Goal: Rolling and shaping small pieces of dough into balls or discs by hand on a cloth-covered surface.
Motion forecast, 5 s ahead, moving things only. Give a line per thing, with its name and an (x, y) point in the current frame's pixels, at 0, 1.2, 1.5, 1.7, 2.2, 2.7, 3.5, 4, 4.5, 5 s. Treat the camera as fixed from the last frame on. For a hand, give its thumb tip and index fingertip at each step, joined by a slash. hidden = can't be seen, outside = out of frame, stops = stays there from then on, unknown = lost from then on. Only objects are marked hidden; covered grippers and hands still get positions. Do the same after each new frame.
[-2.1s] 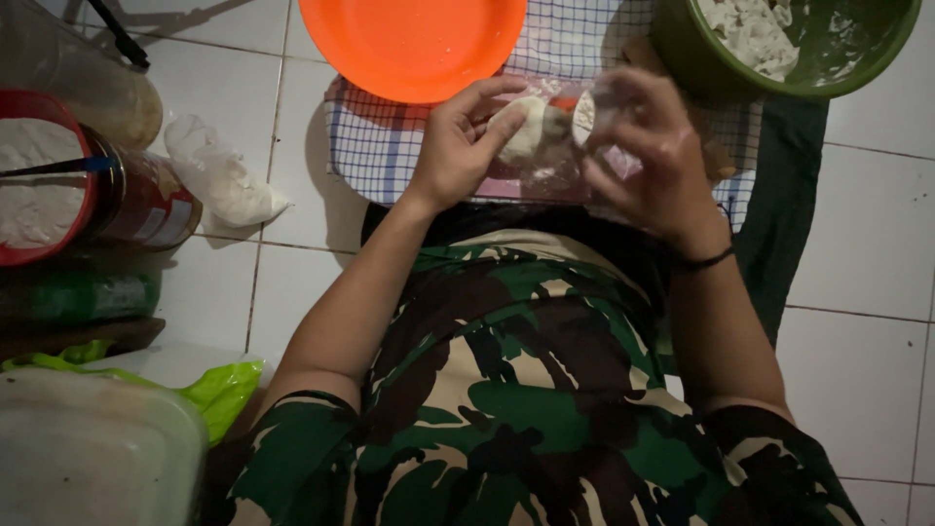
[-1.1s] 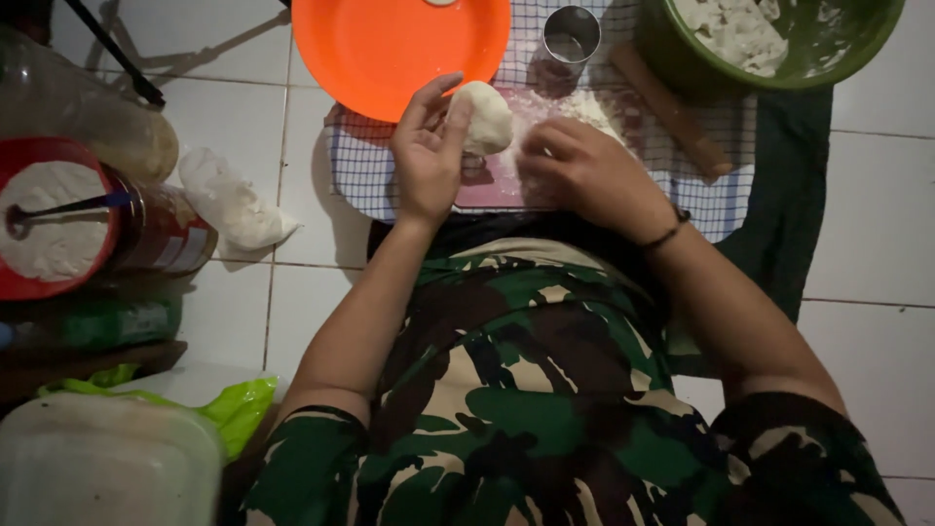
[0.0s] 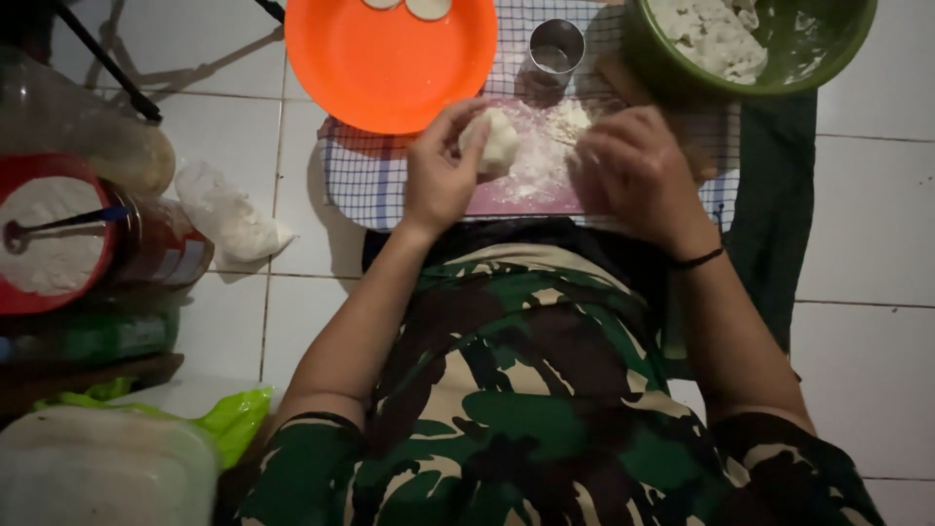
small piece of white dough: (491, 142) (530, 162) (533, 164) (527, 154) (525, 136) (545, 148) (547, 156) (549, 133) (526, 142) (537, 133)
left hand: (490, 132)/(491, 103) (518, 140)/(531, 101) (518, 142)/(533, 99) (514, 137)/(525, 88) (505, 129)/(500, 68) (541, 172)/(535, 124) (527, 146)/(533, 137) (512, 132)/(514, 176) (537, 129)/(547, 148) (521, 113)/(540, 119)
right hand: (588, 156)/(581, 140) (583, 146)/(582, 130) (550, 146)/(555, 134) (555, 143)/(545, 122) (532, 185)/(525, 136) (546, 150)/(556, 144) (554, 163)/(562, 137) (552, 134)/(555, 129) (593, 123)/(591, 105) (561, 137)/(563, 134)

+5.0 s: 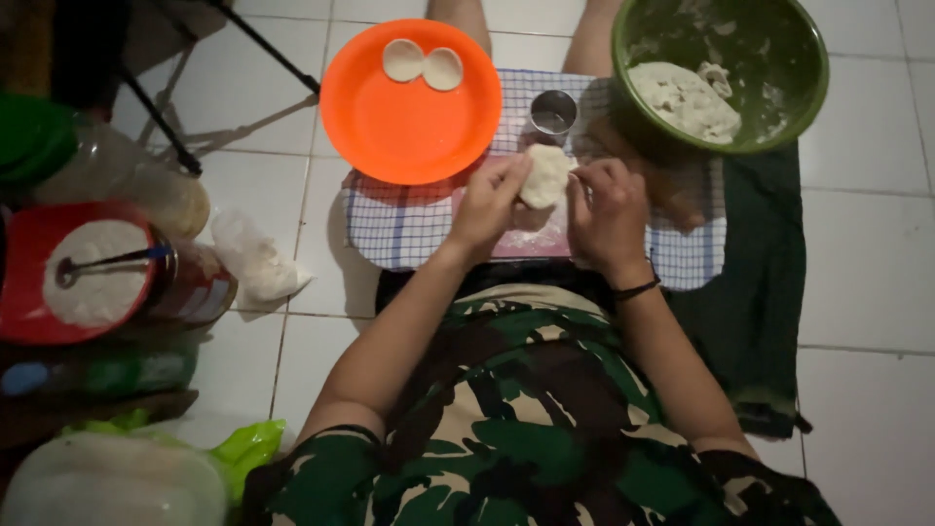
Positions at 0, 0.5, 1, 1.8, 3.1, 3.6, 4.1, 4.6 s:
small piece of white dough: (545, 175) (559, 192) (556, 182) (549, 172) (560, 188) (557, 182) (552, 194) (544, 204)
left hand: (530, 158)/(548, 163) (542, 179)/(554, 177) (526, 164)/(538, 166) (517, 159)/(532, 162) (536, 178)/(555, 191) (533, 172)/(548, 192) (545, 199)/(546, 194) (534, 188)/(536, 177)
right hand: (567, 179)/(570, 177) (547, 191)/(543, 191) (539, 209)/(533, 196) (542, 213)/(533, 195) (555, 184)/(605, 133) (546, 193)/(570, 156) (567, 197)/(569, 195) (547, 209)/(552, 198)

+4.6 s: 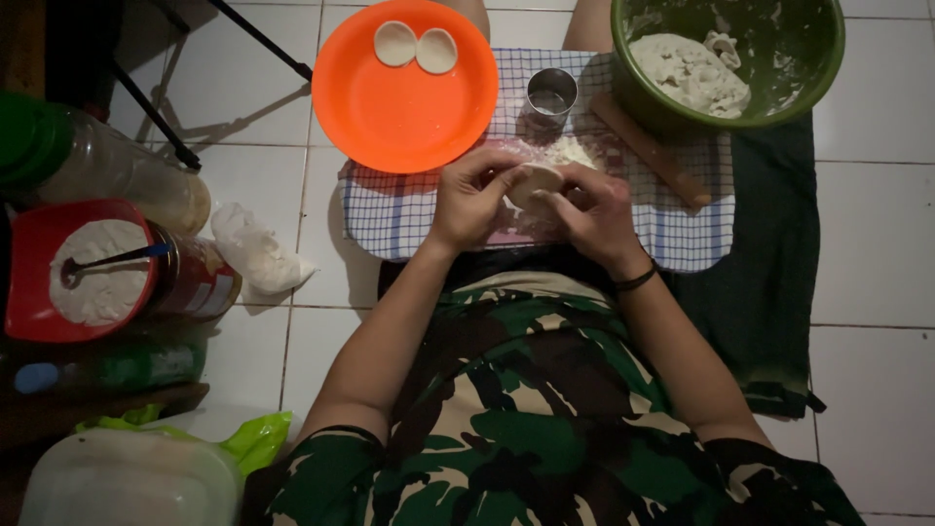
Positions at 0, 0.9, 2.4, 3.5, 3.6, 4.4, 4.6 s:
small piece of white dough: (536, 187) (538, 179) (546, 179) (535, 186) (535, 186) (551, 174) (546, 176)
left hand: (525, 171)/(525, 159) (531, 165)/(529, 141) (540, 181)/(538, 148) (535, 177)/(531, 160) (538, 177)/(534, 163) (543, 191)/(534, 134) (534, 185)/(530, 168)
right hand: (540, 191)/(544, 180) (538, 185)/(545, 160) (559, 168)/(562, 155) (548, 185)/(554, 169) (547, 184)/(554, 173) (567, 181)/(567, 171) (554, 182)/(558, 161)

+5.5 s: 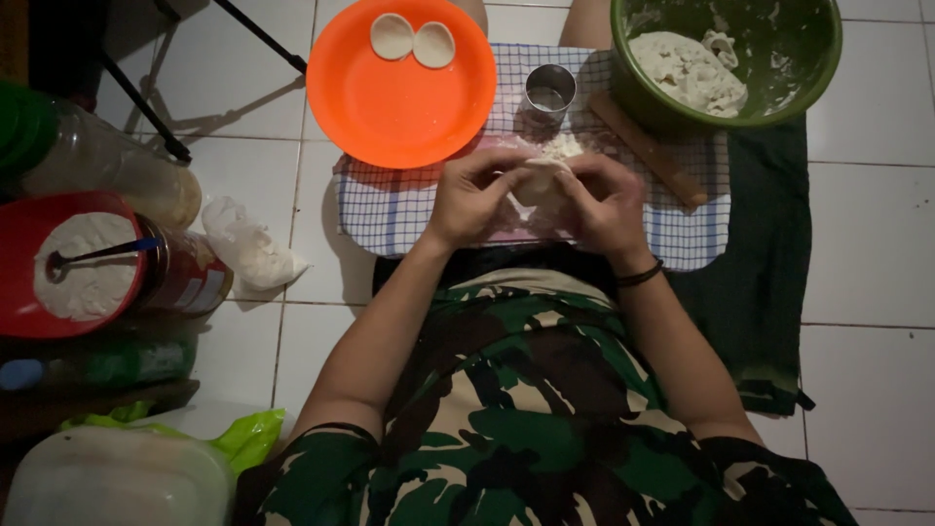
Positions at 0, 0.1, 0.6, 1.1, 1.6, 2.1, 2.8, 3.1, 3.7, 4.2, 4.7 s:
left hand: (532, 174)/(531, 152) (530, 167)/(528, 149) (539, 184)/(534, 135) (520, 159)/(521, 134) (536, 173)/(531, 151) (535, 166)/(533, 131) (512, 156)/(514, 138) (540, 179)/(535, 132) (526, 156)/(524, 137) (533, 167)/(533, 138) (540, 166)/(531, 138)
right hand: (557, 174)/(563, 166) (539, 182)/(548, 157) (562, 163)/(561, 157) (542, 176)/(559, 159) (559, 174)/(566, 160) (551, 172)/(563, 154) (552, 178)/(567, 161) (555, 168)/(560, 160) (535, 184)/(552, 142) (553, 174)/(560, 148) (539, 175)/(552, 162)

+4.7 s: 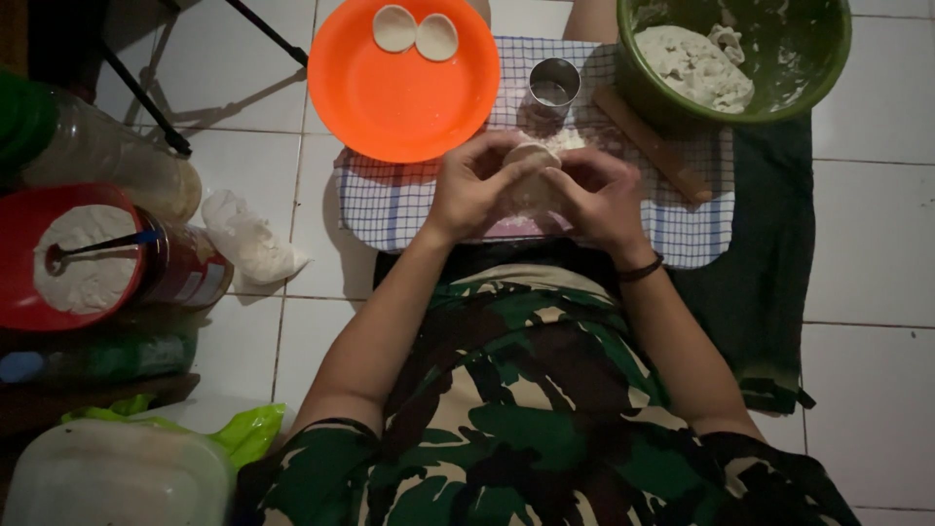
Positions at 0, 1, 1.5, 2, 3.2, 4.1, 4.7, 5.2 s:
left hand: (541, 163)/(532, 134) (535, 169)/(538, 150) (537, 168)/(533, 134) (535, 165)/(528, 127) (536, 166)/(523, 115) (531, 171)/(520, 109) (535, 168)/(517, 110) (541, 177)/(532, 116)
right hand: (540, 172)/(553, 159) (539, 182)/(547, 163) (552, 171)/(560, 153) (543, 166)/(560, 153) (544, 170)/(549, 157) (552, 165)/(559, 126) (542, 158)/(558, 144) (542, 170)/(549, 156)

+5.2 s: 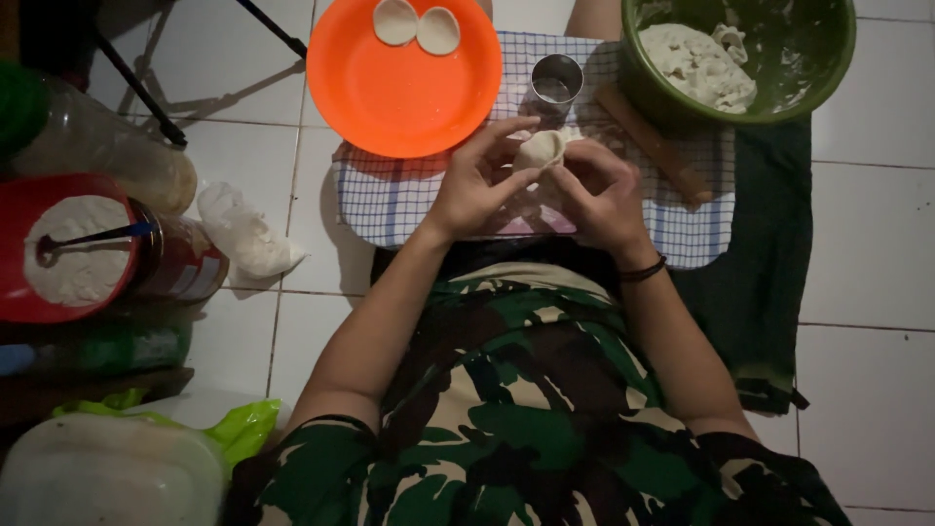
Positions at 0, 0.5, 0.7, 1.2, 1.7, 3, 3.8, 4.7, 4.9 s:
left hand: (543, 175)/(535, 113) (542, 172)/(526, 103) (539, 167)/(516, 101) (550, 173)/(538, 118) (544, 168)/(531, 103) (536, 164)/(538, 124) (538, 163)/(534, 131) stops
right hand: (544, 168)/(552, 154) (551, 166)/(554, 157) (547, 168)/(557, 149) (553, 164)/(562, 152) (554, 158)/(570, 142) (557, 158)/(568, 137) (552, 151)/(563, 144) (547, 159)/(560, 141) (554, 153)/(559, 139)

